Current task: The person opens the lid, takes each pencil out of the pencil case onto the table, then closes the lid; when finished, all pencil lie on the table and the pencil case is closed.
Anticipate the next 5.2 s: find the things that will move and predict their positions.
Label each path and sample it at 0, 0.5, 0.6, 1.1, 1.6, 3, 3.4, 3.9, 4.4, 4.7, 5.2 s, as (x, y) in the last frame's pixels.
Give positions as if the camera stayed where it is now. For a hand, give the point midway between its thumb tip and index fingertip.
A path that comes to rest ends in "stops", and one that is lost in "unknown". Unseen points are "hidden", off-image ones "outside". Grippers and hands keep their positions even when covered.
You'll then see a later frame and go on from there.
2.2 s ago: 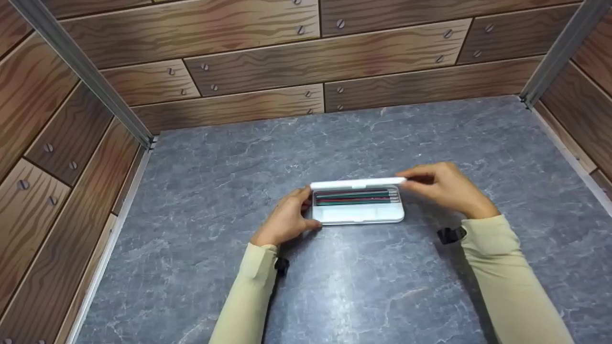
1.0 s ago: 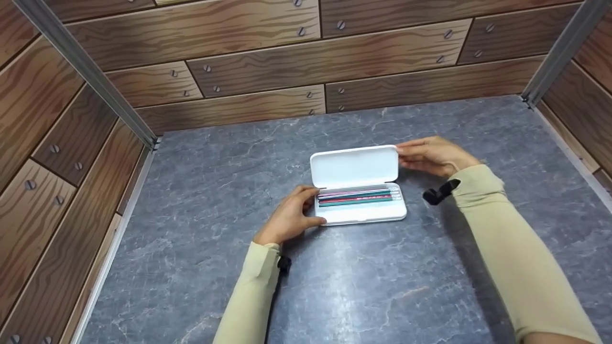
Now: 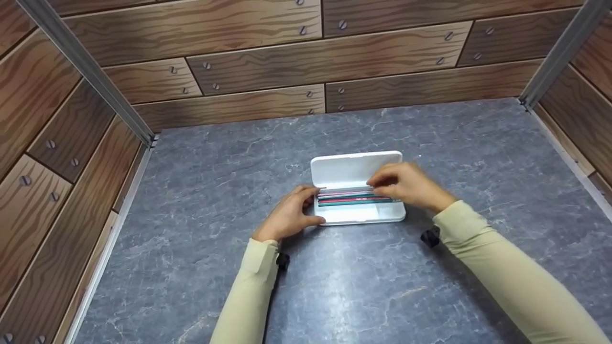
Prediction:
teal pencil: hidden (354, 194) (354, 194) (361, 188) (406, 162) (410, 189) stops
right hand: (378, 193) (376, 199) (375, 200) (382, 195) (415, 176) (404, 184) (379, 193) (376, 199) (377, 200) (376, 200) (385, 192)

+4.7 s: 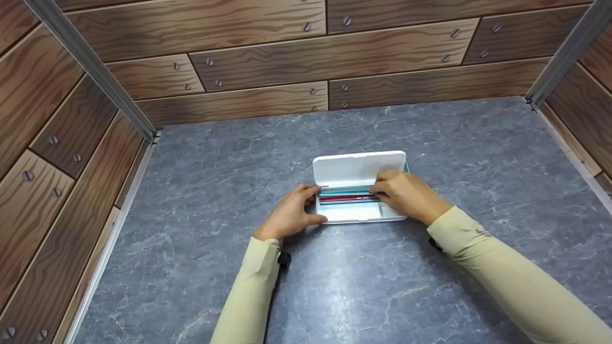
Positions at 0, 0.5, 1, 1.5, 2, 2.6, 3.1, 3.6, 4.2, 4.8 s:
teal pencil: (357, 192) (363, 187) (413, 147) (422, 179) (419, 184) (418, 187) (418, 187) hidden hidden hidden
right hand: (379, 199) (388, 190) (424, 167) (429, 190) (428, 195) (425, 197) (425, 195) (394, 190) (384, 198) (385, 199)

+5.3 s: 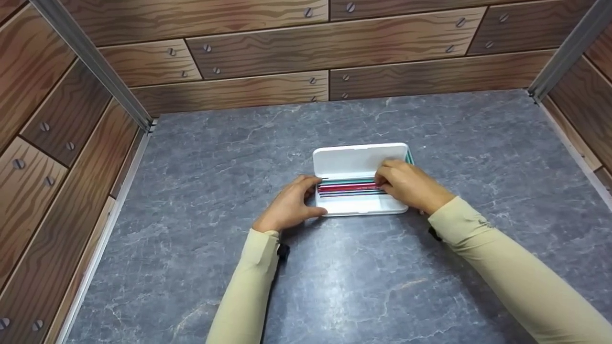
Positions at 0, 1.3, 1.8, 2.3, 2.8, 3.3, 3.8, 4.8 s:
red pencil: (357, 188) (371, 166) (420, 149) (426, 177) stops
right hand: (386, 190) (399, 179) (429, 173) (433, 193) (429, 193) (429, 189) (389, 188) (384, 193)

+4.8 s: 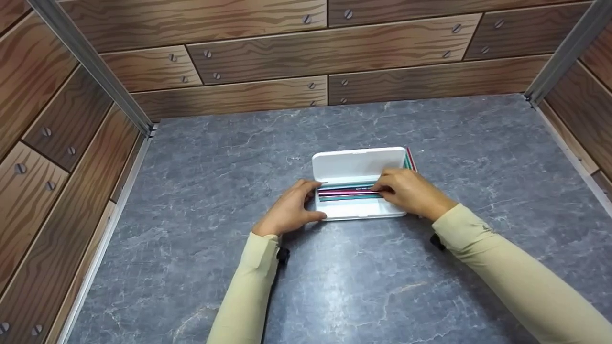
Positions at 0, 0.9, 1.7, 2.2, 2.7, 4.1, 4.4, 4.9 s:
red pencil: (356, 193) (414, 143) (424, 179) stops
right hand: (383, 196) (430, 167) (432, 192) (431, 193) (415, 181) (378, 197) stops

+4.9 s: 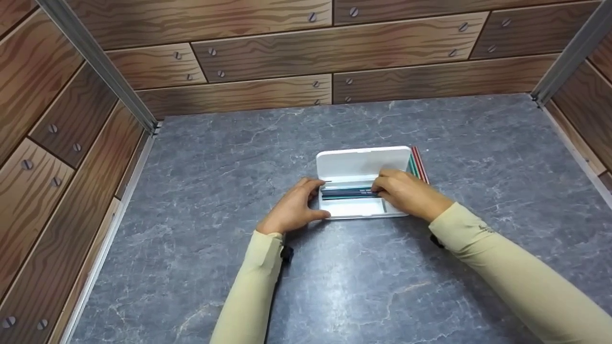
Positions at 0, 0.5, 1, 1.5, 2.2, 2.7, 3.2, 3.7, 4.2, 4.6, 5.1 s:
dark blue pencil: (360, 191) (362, 188) (386, 161) (424, 160) (433, 179) stops
right hand: (382, 197) (384, 196) (403, 177) (431, 171) (438, 188) (438, 187) (432, 178) (389, 193) (387, 194) stops

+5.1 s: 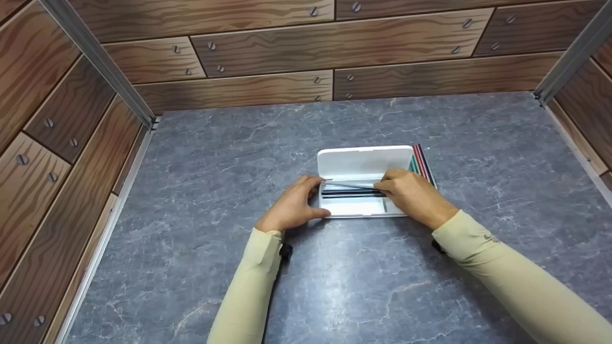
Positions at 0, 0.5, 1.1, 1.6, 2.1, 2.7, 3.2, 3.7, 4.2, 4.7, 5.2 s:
black pencil: (363, 187) (393, 166) (423, 145) (437, 169) (437, 177) stops
dark blue pencil: hidden (361, 192) (361, 192) (361, 192) (361, 192) (361, 192) (361, 192) (361, 192) (361, 188) (368, 181) (399, 145)
right hand: (384, 193) (400, 174) (433, 167) (444, 184) (444, 189) (443, 190) (403, 186) (388, 195) (387, 196) (395, 192) (420, 171)

